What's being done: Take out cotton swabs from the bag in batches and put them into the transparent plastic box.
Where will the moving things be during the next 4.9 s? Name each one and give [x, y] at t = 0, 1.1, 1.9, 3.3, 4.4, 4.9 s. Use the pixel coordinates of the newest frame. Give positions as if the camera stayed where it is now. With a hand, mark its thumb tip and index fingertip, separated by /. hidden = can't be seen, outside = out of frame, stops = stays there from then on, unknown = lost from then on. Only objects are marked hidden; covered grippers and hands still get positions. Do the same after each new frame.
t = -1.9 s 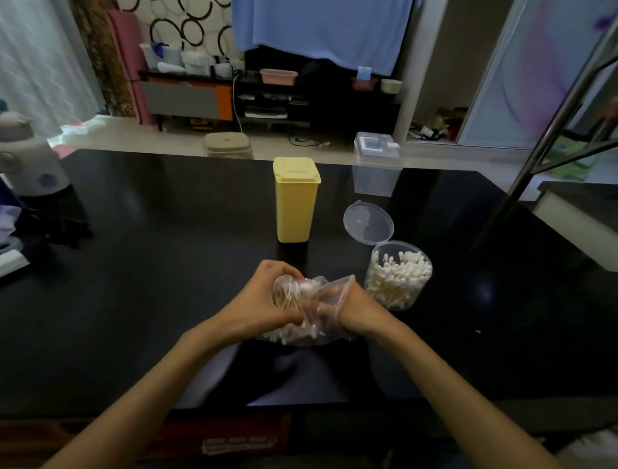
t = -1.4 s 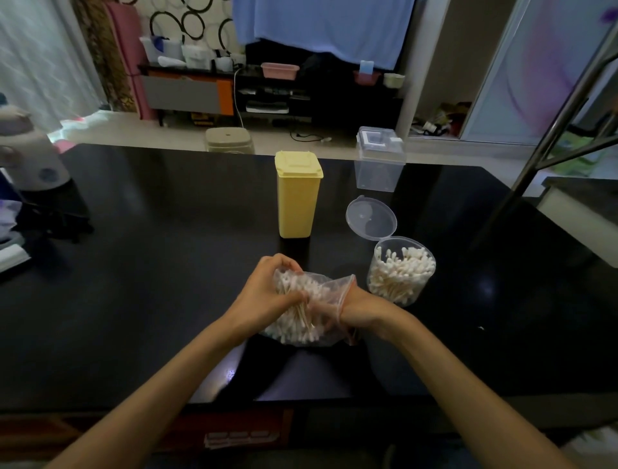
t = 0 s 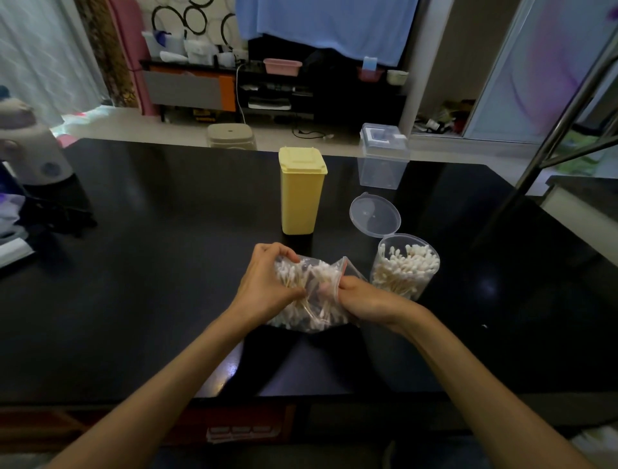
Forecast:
clear zip bag of cotton swabs: [311, 294] [305, 296] [306, 288] [285, 274] stops
bunch of cotton swabs: [328, 293] [348, 292] [354, 283] [432, 234] [430, 223] [445, 244]
left hand: [303, 290]/[298, 260] [289, 289]/[296, 259] [290, 276]/[293, 251] [422, 209]/[419, 227] [415, 212]/[427, 232] [381, 265]/[397, 236]
right hand: [314, 286]/[306, 291] [335, 284]/[334, 303] [341, 274]/[340, 296] [408, 237]/[411, 247] [432, 194]/[432, 220] [451, 223]/[448, 243]

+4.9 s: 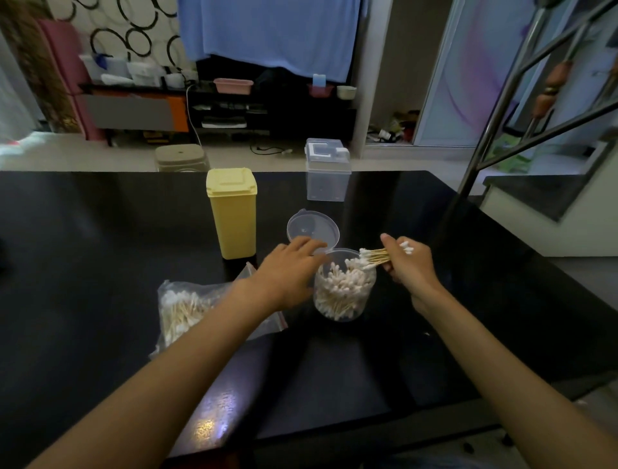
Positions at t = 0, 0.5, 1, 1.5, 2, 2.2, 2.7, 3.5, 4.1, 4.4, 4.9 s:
round clear plastic box with hinged lid: [344, 285] [344, 285] [347, 306] [348, 307] [335, 304] [341, 304] [349, 302] [340, 301] [342, 302] stops
bunch of cotton swabs: [380, 255] [377, 275] [375, 274] [360, 263] [331, 281] [345, 286] [366, 284] [339, 279] hidden hidden hidden
left hand: [319, 284]/[334, 251] [321, 300]/[336, 249] [326, 305]/[333, 291] [324, 329]/[324, 242] [338, 321]/[329, 260] [338, 319]/[327, 257] [344, 318]/[344, 299] [339, 311]/[330, 245] [339, 307]/[334, 259] [339, 309]/[334, 259] [315, 294]/[343, 262]
right hand: [384, 234]/[383, 254] [371, 253]/[375, 273] [370, 251]/[375, 273] [355, 229]/[364, 255] [330, 254]/[339, 274] [342, 255]/[355, 281] [368, 253]/[373, 279] [336, 252]/[347, 270] [327, 273]/[327, 288] [329, 283]/[332, 301] [352, 289]/[337, 261]

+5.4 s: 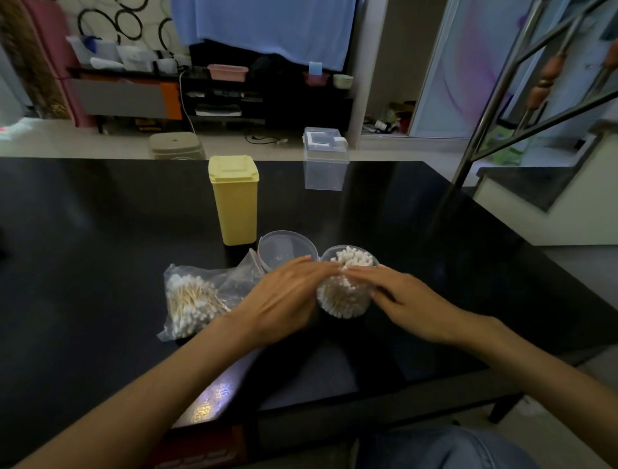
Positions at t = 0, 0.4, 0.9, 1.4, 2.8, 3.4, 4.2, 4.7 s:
clear zip bag of cotton swabs: [211, 299] [211, 299] [211, 299] [218, 298] [231, 315] [242, 308] [247, 310] [250, 307]
round clear plastic box with hinged lid: [346, 283] [346, 283] [345, 281] [331, 258] [331, 252] stops
left hand: [310, 293]/[338, 265] [329, 291]/[348, 256] [293, 275]/[325, 239] [192, 275]/[203, 250] [224, 318]/[215, 307] [239, 301]/[238, 289] [248, 301]/[253, 293] [247, 302]/[245, 299]
right hand: [367, 289]/[340, 264] [362, 302]/[341, 272] [354, 306]/[337, 274] [331, 252]/[325, 222] [242, 317]/[254, 319] [244, 311]/[264, 313] [250, 301]/[264, 312] [269, 300]/[283, 310]

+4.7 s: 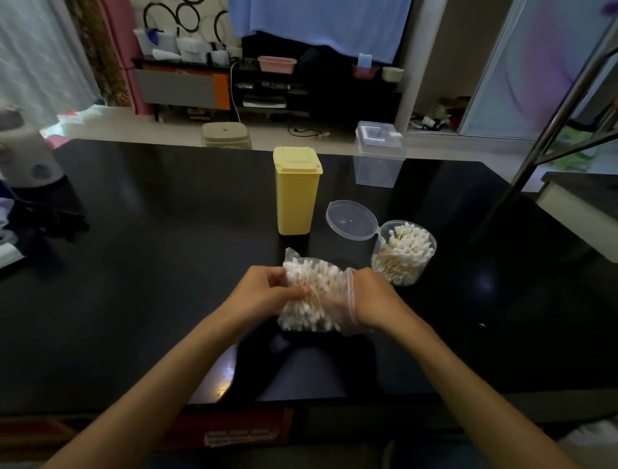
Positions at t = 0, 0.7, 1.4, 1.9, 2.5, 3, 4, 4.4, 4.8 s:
clear zip bag of cotton swabs: [317, 296] [320, 289] [307, 283] [298, 282] [273, 278] stops
bunch of cotton swabs: hidden hidden [339, 282] [349, 283] [365, 272] [382, 257] [344, 276] [344, 270] [391, 257]
left hand: [309, 291]/[305, 288] [319, 286]/[314, 272] [293, 278]/[282, 264] [286, 273]/[265, 268] [316, 250]/[326, 234] [351, 259]/[340, 274] [345, 235]/[332, 269] [356, 252]/[343, 268] [389, 231]/[382, 250]
right hand: [326, 292]/[340, 302] [322, 289]/[322, 288] [335, 288]/[333, 300] [347, 291]/[335, 300] [365, 280]/[349, 287] [378, 263]/[363, 273] [335, 279]/[338, 299] [343, 278]/[342, 295] [390, 231]/[373, 252]

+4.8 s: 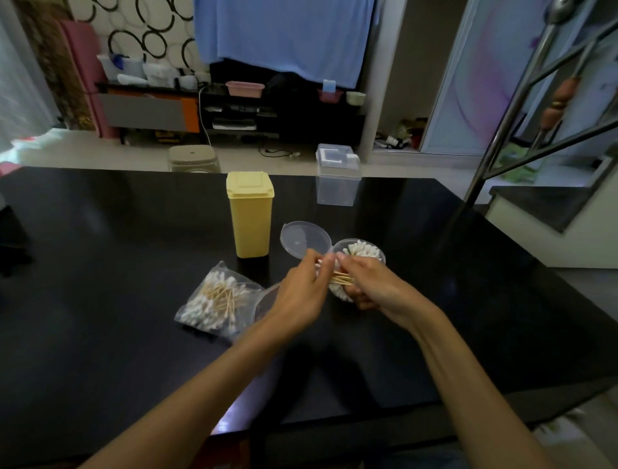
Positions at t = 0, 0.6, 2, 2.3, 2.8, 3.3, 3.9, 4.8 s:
clear zip bag of cotton swabs: [228, 305] [228, 305] [228, 305] [228, 305] [228, 305] [228, 305] [228, 305] [245, 309]
round clear plastic box with hinged lid: [358, 261] [358, 261] [362, 297] [359, 297] [357, 297] [365, 296] [367, 297] [338, 287]
bunch of cotton swabs: [338, 277] [384, 249] [369, 274] [361, 282] hidden hidden hidden hidden
left hand: [334, 252]/[330, 270] [370, 223]/[371, 237] [342, 277]/[353, 272] [340, 278]/[353, 283] [334, 281]/[344, 291] [333, 285]/[340, 293] [337, 281]/[346, 290] [219, 297]/[227, 277]
right hand: [334, 251]/[321, 273] [390, 223]/[382, 241] [360, 241]/[381, 262] [354, 267]/[373, 282] [351, 278]/[357, 303] [363, 272]/[352, 276] [380, 307]/[357, 282] [261, 325]/[255, 319]

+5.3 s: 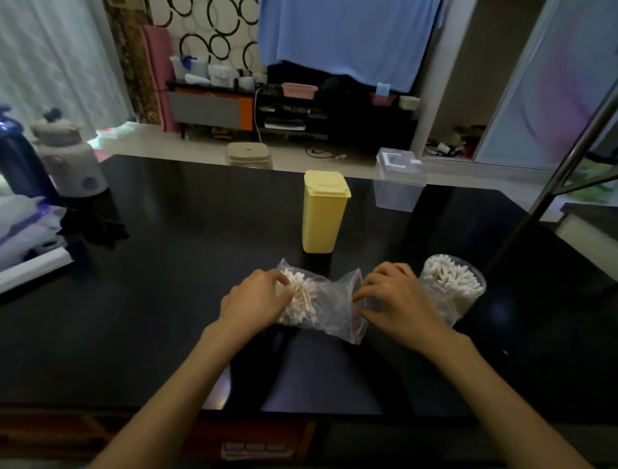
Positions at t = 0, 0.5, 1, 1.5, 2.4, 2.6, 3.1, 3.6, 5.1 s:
clear zip bag of cotton swabs: [317, 303] [333, 312] [341, 309] [349, 316] [342, 317] [339, 320] [330, 314] [328, 308] [316, 302]
bunch of cotton swabs: hidden hidden hidden hidden hidden hidden [344, 315] [347, 317] [385, 277]
left hand: [293, 287]/[286, 276] [305, 311]/[302, 311] [321, 317]/[326, 307] [330, 313]/[338, 308] [334, 295]/[339, 292] [338, 302]/[341, 297] [321, 292]/[329, 284] [319, 283]/[325, 275] [313, 280]/[299, 285]
right hand: [362, 319]/[354, 310] [363, 316]/[357, 325] [341, 305]/[342, 302] [333, 294]/[332, 296] [339, 306]/[348, 317] [332, 310]/[337, 316] [344, 310]/[339, 324] [344, 321]/[344, 334] [387, 250]/[403, 275]

